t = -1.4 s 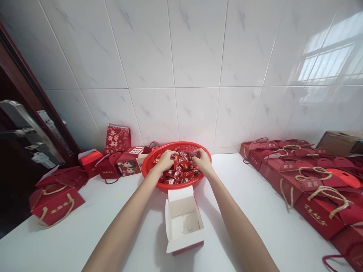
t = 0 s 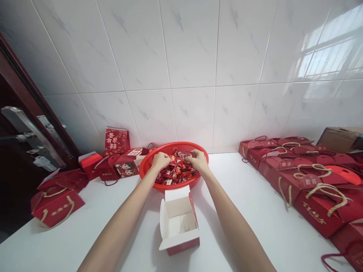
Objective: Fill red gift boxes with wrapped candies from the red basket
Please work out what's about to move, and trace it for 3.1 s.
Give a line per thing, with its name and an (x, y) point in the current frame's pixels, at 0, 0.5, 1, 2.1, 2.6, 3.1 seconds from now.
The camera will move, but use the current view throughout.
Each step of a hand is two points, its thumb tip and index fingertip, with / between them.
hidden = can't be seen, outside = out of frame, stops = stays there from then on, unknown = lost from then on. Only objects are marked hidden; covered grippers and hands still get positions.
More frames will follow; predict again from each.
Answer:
left hand: (169, 162)/(171, 164) (176, 171)/(172, 172) (177, 181)/(187, 173) (175, 165)/(180, 157) unknown

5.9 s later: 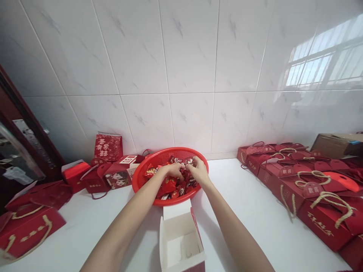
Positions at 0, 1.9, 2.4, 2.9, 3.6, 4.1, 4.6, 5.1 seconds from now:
left hand: (185, 169)/(185, 168) (175, 163)/(179, 163) unknown

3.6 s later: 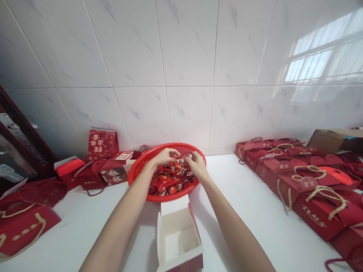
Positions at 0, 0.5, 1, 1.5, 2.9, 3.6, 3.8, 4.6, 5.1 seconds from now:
left hand: (175, 162)/(180, 158) (177, 174)/(178, 174) (179, 179)/(181, 174) (174, 165)/(178, 164) (181, 178)/(183, 175) (178, 162)/(183, 157) (176, 161)/(182, 157) (177, 158)/(181, 154) (182, 157)/(181, 156)

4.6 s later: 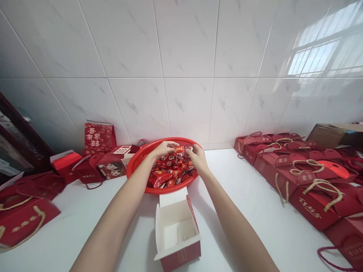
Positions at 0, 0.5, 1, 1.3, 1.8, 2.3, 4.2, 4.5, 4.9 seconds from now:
left hand: (176, 152)/(179, 148) (181, 150)/(180, 150) (184, 154)/(182, 152) (187, 146)/(180, 149) (182, 151)/(185, 142) (181, 150)/(183, 144) unknown

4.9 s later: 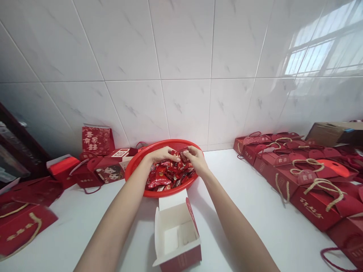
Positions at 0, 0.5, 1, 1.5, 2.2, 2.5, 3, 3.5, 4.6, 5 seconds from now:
handful of red wrapped candies: (186, 154) (189, 156) (190, 154) (191, 153) (190, 152) (189, 152) (194, 149) (194, 149) (169, 154) (171, 159)
left hand: (182, 162)/(177, 161) (175, 159)/(178, 157) (184, 171)/(184, 168) (181, 155)/(180, 155) (183, 153)/(181, 154) (185, 147)/(183, 147) (185, 155)/(188, 155) (188, 163)/(186, 160) (166, 163)/(163, 150) (161, 170)/(163, 151)
right hand: (183, 151)/(184, 153) (189, 149)/(189, 150) (192, 147)/(192, 148) (192, 149)/(193, 148) (190, 151)/(190, 146) (189, 151)/(190, 147) (194, 147)/(196, 144) (193, 146)/(196, 144) (169, 152)/(169, 146) (167, 158)/(165, 151)

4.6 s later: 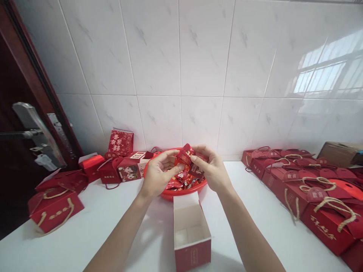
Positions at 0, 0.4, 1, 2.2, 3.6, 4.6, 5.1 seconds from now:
handful of red wrapped candies: (186, 158) (188, 162) (194, 205) (192, 244) stops
red and gold wrapped candy: hidden hidden hidden hidden hidden (180, 185) (181, 169)
left hand: (187, 165)/(183, 154) (184, 169)/(184, 154) (178, 200)/(188, 184) (173, 182)/(178, 173) (183, 169)/(179, 168) (176, 190)/(175, 190) (181, 171)/(182, 165)
right hand: (191, 156)/(190, 151) (191, 160)/(187, 154) (192, 190)/(192, 194) (200, 174)/(200, 179) (216, 167)/(215, 174) (214, 169)/(212, 175) (210, 169)/(208, 174)

